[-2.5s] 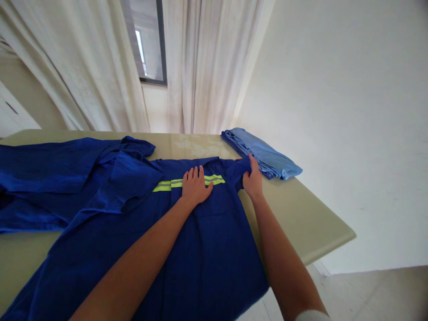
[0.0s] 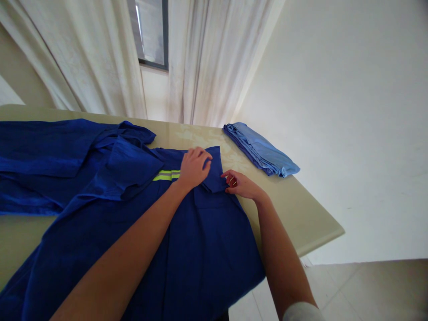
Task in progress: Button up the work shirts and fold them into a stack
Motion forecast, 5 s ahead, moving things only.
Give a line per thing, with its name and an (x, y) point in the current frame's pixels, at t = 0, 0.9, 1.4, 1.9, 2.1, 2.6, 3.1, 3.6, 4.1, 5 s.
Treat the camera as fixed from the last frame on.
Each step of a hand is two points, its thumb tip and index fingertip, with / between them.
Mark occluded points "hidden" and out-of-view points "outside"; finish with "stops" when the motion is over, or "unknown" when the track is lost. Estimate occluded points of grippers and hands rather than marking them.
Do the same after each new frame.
dark blue work shirt with reflective stripe: (175, 227) (176, 232) (173, 225) (171, 226) (173, 225) (170, 228) (165, 233) (168, 229) stops
left hand: (210, 164)/(212, 159) (224, 188)/(218, 191) (186, 154)/(183, 150) (161, 146)/(165, 135) (177, 146)/(172, 136) (144, 200)/(127, 181) (92, 281)/(95, 241) (150, 177)/(142, 166) (147, 182)/(148, 175) outside
right hand: (226, 191)/(222, 178) (226, 187)/(224, 173) (212, 181)/(218, 168) (212, 182)/(218, 168) (212, 181)/(218, 168) (211, 179)/(217, 166) (217, 182)/(221, 168) (198, 181)/(204, 168) (204, 170)/(208, 161) (269, 300)/(261, 281)

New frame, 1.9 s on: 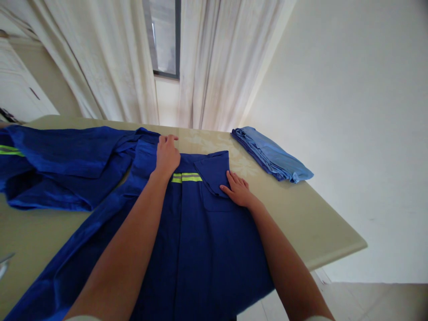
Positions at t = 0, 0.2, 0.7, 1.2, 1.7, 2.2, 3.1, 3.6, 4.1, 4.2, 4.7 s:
dark blue work shirt with reflective stripe: (181, 227) (182, 227) (179, 229) (174, 234) (177, 230) (177, 230) (177, 230) (175, 236) (181, 301) (186, 281) (184, 198)
left hand: (173, 150)/(177, 140) (188, 150)/(183, 141) (157, 201)/(142, 182) (111, 273)/(114, 237) (162, 179)/(155, 169) (160, 184)/(161, 178) outside outside outside outside (86, 258)/(82, 237)
right hand: (221, 185)/(227, 172) (221, 185)/(226, 172) (219, 183)/(225, 171) (226, 186)/(229, 172) (207, 184)/(213, 172) (213, 174)/(217, 165) (280, 311)/(271, 291) outside/(240, 310) outside (353, 294)/(321, 275) (256, 203)/(262, 195)

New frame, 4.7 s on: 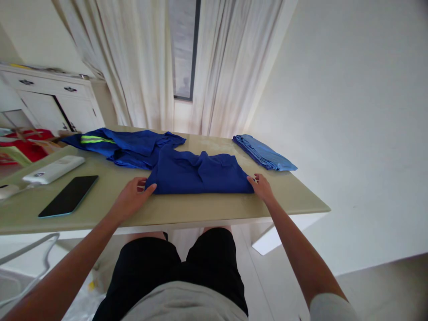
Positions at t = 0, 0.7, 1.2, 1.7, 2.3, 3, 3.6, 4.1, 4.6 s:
dark blue work shirt with reflective stripe: (199, 175) (199, 187) (191, 203) (189, 204) (191, 193) (192, 198) (191, 201) stops
left hand: (157, 184)/(149, 181) (149, 199)/(138, 200) (135, 191)/(132, 190) (166, 176)/(161, 174) (164, 168)/(161, 166) (120, 227)/(113, 222) (110, 229)/(99, 232) (112, 224)/(108, 222) (159, 171)/(160, 168)
right hand: (247, 177)/(251, 175) (249, 199)/(252, 188) (251, 195)/(251, 186) (229, 188)/(227, 180) (232, 175)/(233, 175) (260, 216)/(262, 221) (274, 210)/(270, 216) (269, 205)/(270, 212) (234, 181)/(234, 177)

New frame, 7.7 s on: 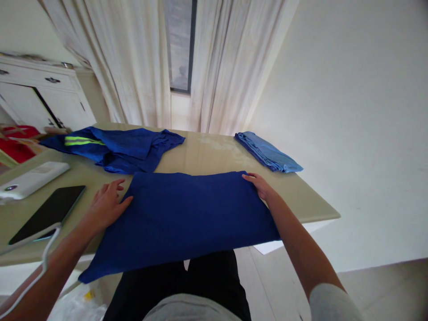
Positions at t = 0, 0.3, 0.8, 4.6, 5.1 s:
dark blue work shirt with reflective stripe: (187, 217) (188, 221) (188, 227) (269, 153) (269, 153)
dark blue work shirt with reflective stripe and logo: (117, 148) (117, 148) (117, 148) (117, 148) (155, 161)
left hand: (130, 193)/(126, 180) (161, 182)/(159, 171) (170, 193)/(170, 192) unknown
right hand: (242, 176)/(245, 173) (239, 176)/(243, 164) (225, 197)/(218, 186) (229, 164)/(228, 162) (229, 164)/(228, 162)

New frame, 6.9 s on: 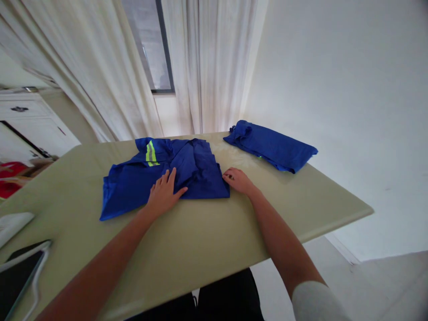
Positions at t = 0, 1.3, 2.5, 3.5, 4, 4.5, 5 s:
dark blue work shirt with reflective stripe and logo: (171, 173) (201, 217) (191, 212) (203, 233) (174, 213) (160, 170) (196, 180)
left hand: (182, 188)/(176, 173) (148, 175)/(149, 169) (182, 263)/(195, 249) (189, 295)/(204, 254) (116, 230)/(135, 217) unknown
right hand: (223, 176)/(223, 179) (240, 170)/(238, 175) (218, 182)/(216, 179) (231, 176)/(224, 175) (231, 168)/(227, 167) (216, 177)/(213, 178) (226, 167)/(223, 166)

